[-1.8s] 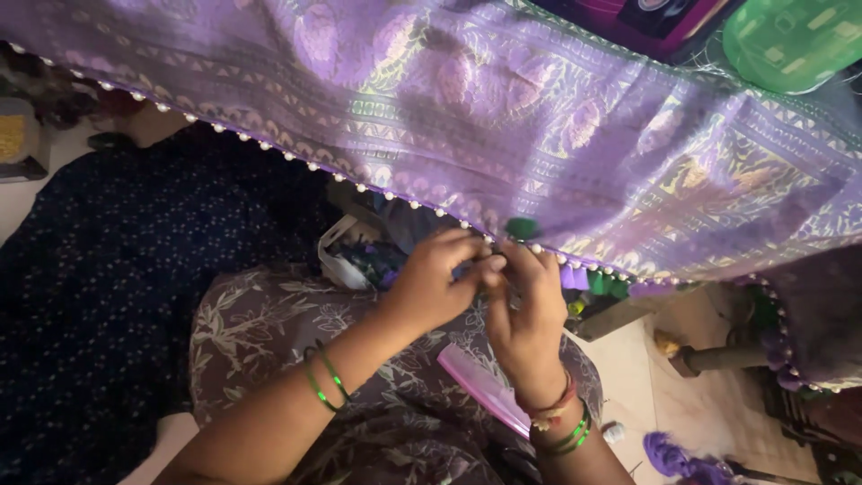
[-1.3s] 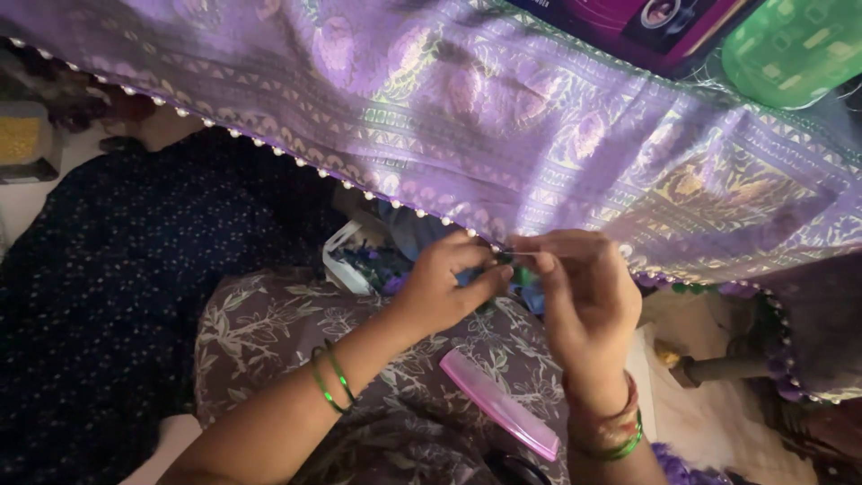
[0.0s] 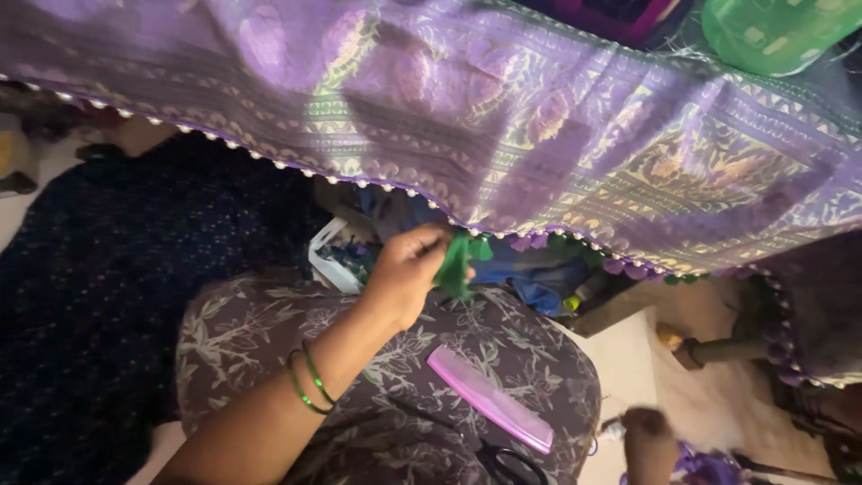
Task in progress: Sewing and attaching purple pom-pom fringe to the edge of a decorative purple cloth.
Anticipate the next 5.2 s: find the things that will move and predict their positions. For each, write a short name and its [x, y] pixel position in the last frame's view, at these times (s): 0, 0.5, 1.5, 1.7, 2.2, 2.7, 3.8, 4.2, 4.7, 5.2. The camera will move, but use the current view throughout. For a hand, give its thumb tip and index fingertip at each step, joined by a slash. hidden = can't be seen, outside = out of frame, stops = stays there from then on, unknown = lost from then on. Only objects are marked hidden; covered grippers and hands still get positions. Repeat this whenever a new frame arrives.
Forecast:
pink comb: [490, 400] [490, 400] [490, 400] [490, 400] [490, 400] [490, 400] [529, 302] [532, 304] [535, 303] [629, 324]
green thread tassel: [457, 265] [452, 255] [485, 255] [484, 256] [481, 254] [474, 268] [473, 254] [470, 257] [469, 255] [476, 266]
left hand: [451, 245]/[464, 247] [453, 245]/[464, 249] [483, 241]/[491, 246] [479, 247]/[481, 245] [459, 241]/[457, 226] [491, 240]/[492, 231] [489, 226]/[488, 238] [488, 230]/[485, 240] [483, 230]/[483, 241] [489, 243]/[498, 242]
right hand: [633, 415]/[633, 412] [636, 436]/[639, 433] [472, 262]/[464, 258] [472, 267]/[479, 247] [483, 251]/[468, 259] [466, 305]/[468, 304] [554, 315]/[522, 281] [547, 316]/[519, 289] [553, 325]/[513, 288] [609, 296]/[608, 292]

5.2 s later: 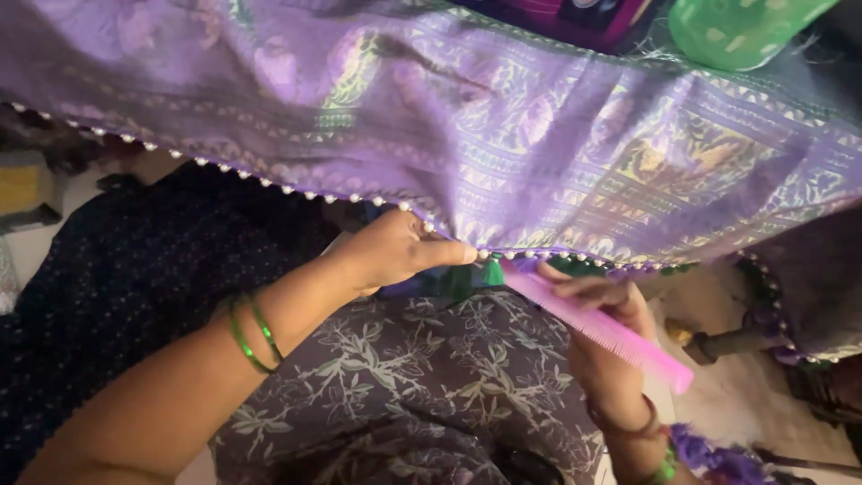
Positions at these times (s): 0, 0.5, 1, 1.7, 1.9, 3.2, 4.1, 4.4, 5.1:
pink comb: [597, 327] [512, 377] [446, 429] stops
green thread tassel: [458, 280] [447, 283] [440, 279] [462, 278] [471, 275] [468, 282] [463, 261] [461, 267] hidden
left hand: [469, 258]/[478, 257] [466, 261]/[467, 265] [440, 285]/[452, 293] [465, 263]/[475, 269] [468, 261]/[475, 260] [476, 264]/[480, 264] [450, 238]/[461, 237] [453, 240]/[465, 244] [460, 245]/[473, 253]
right hand: [583, 305]/[582, 300] [504, 367]/[502, 353] [473, 276]/[453, 261] [464, 291]/[456, 296] [508, 285]/[511, 279] [779, 174]/[754, 167] [542, 328]/[537, 327] [628, 328]/[616, 329] [446, 311]/[431, 261]

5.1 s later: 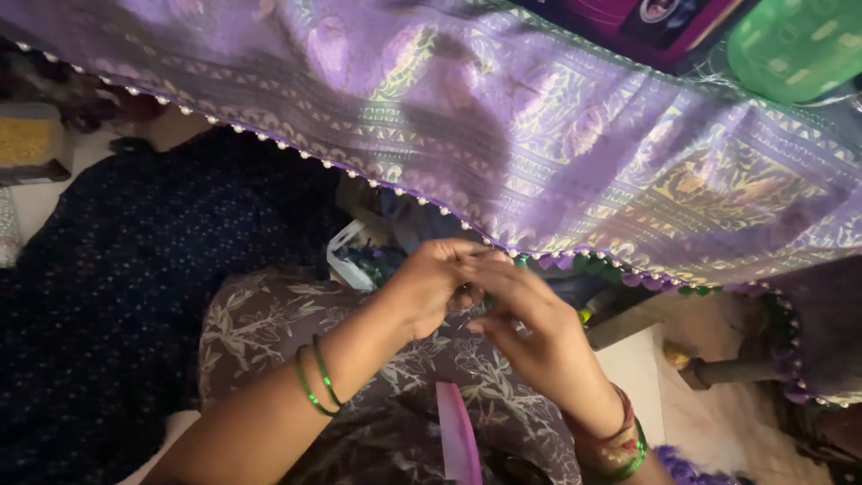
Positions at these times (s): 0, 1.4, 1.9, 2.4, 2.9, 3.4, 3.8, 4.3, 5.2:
green thread tassel: hidden [485, 270] [477, 292] [454, 260] [451, 257] [442, 262] [433, 264] [445, 263] [471, 274]
thin silver thread: hidden [476, 302] [514, 260] hidden hidden hidden hidden hidden [474, 264]
left hand: [491, 253]/[503, 262] [491, 247]/[499, 248] [501, 277]/[505, 279] [478, 254]/[479, 254] [472, 254]/[467, 244] [469, 262]/[475, 250] [469, 261]/[470, 247] [464, 264]/[463, 247] [458, 231]/[459, 249]
right hand: [478, 326]/[470, 275] [484, 324]/[483, 312] [534, 249]/[525, 234] [475, 226]/[462, 216] [483, 223]/[479, 200] [510, 274]/[503, 262] [500, 273]/[473, 257] [477, 227]/[470, 207] [488, 259]/[484, 260]

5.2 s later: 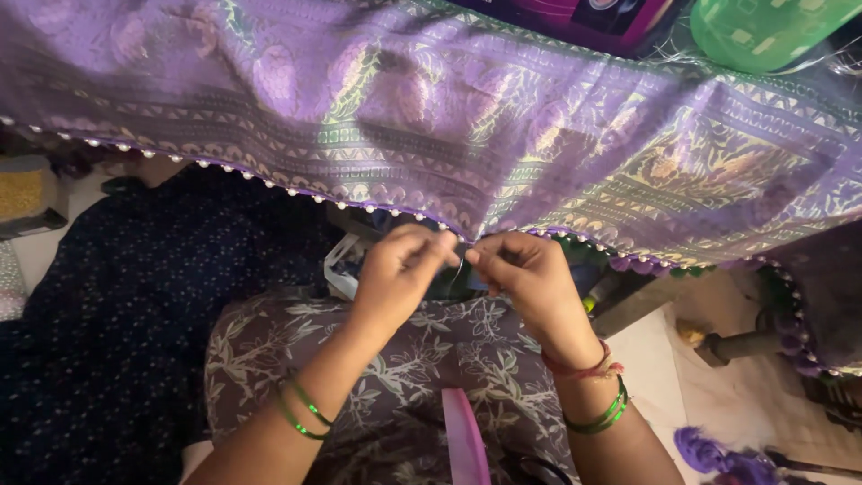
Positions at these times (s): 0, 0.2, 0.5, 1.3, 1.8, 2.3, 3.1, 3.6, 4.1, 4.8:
thin silver thread: [461, 264] [464, 254] [460, 246] [479, 265] [466, 250] [469, 249] [474, 249] [473, 258] [483, 254] [468, 251]
left hand: [440, 233]/[444, 250] [464, 268]/[455, 263] [444, 243]/[438, 237] [469, 267]/[467, 262] [457, 265]/[458, 255] [453, 265]/[454, 255] [462, 282]/[461, 273] [479, 287]/[474, 270] [457, 255]/[471, 240] [454, 246]/[449, 248]
right hand: [474, 257]/[471, 258] [474, 256]/[471, 255] [472, 256]/[473, 255] [497, 288]/[486, 273] [484, 254]/[483, 235] [479, 263]/[467, 246] [498, 230]/[494, 229] [481, 269]/[480, 264] [497, 264]/[501, 254] [504, 268]/[487, 253]

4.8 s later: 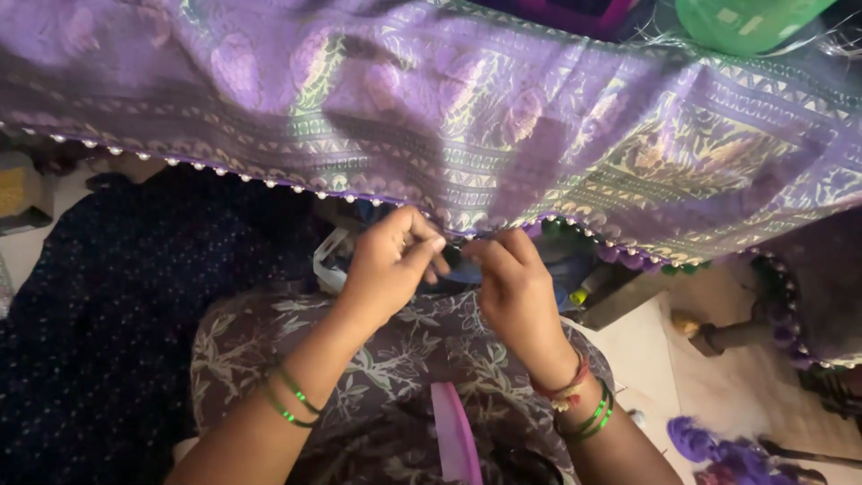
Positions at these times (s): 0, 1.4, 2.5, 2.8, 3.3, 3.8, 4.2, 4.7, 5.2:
black-handled scissors: [498, 454] [498, 454] [498, 454] [498, 454] [498, 454] [498, 454] [498, 454] outside hidden
thin silver thread: [453, 247] [438, 246] [459, 250] [465, 257] [468, 267] [459, 258] [438, 267] [439, 254] [437, 235]
left hand: [440, 242]/[434, 244] [435, 255]/[427, 253] [448, 255]/[440, 250] [458, 265]/[450, 257] [464, 271]/[456, 262] [435, 246]/[431, 246] [436, 282]/[432, 281] [428, 266]/[423, 267] [429, 235]/[419, 243]
right hand: [489, 263]/[470, 248] [457, 255]/[445, 238] [479, 261]/[474, 246] [477, 267]/[476, 255] [476, 273]/[482, 263] [481, 262]/[488, 263] [454, 329]/[448, 320] outside unknown

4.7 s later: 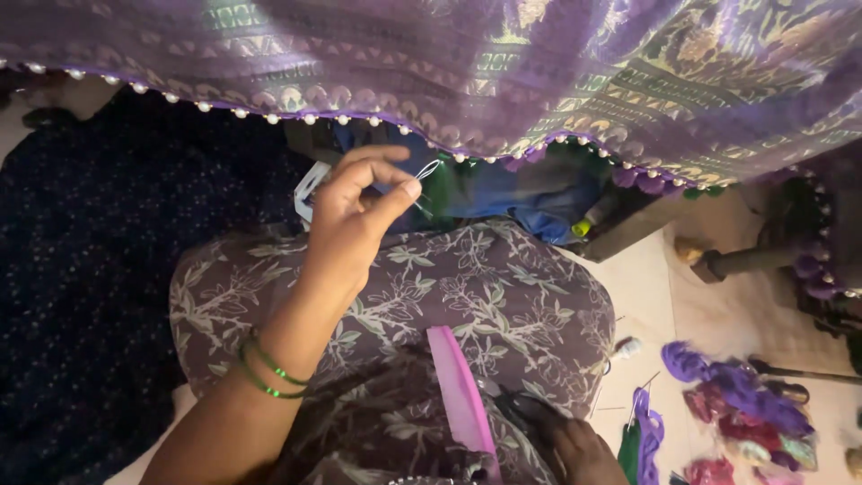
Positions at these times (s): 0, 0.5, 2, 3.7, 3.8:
black-handled scissors: [509, 404] hidden [542, 222] [516, 317] [522, 304]
green thread tassel: [438, 193] [438, 193] [448, 143] [443, 196] [449, 193]
thin silver thread: [427, 171] [424, 147] hidden hidden hidden
left hand: [413, 187]/[407, 188] [414, 147]/[401, 157] [434, 164]/[443, 163] [448, 152]/[477, 183] [439, 160]/[451, 180]

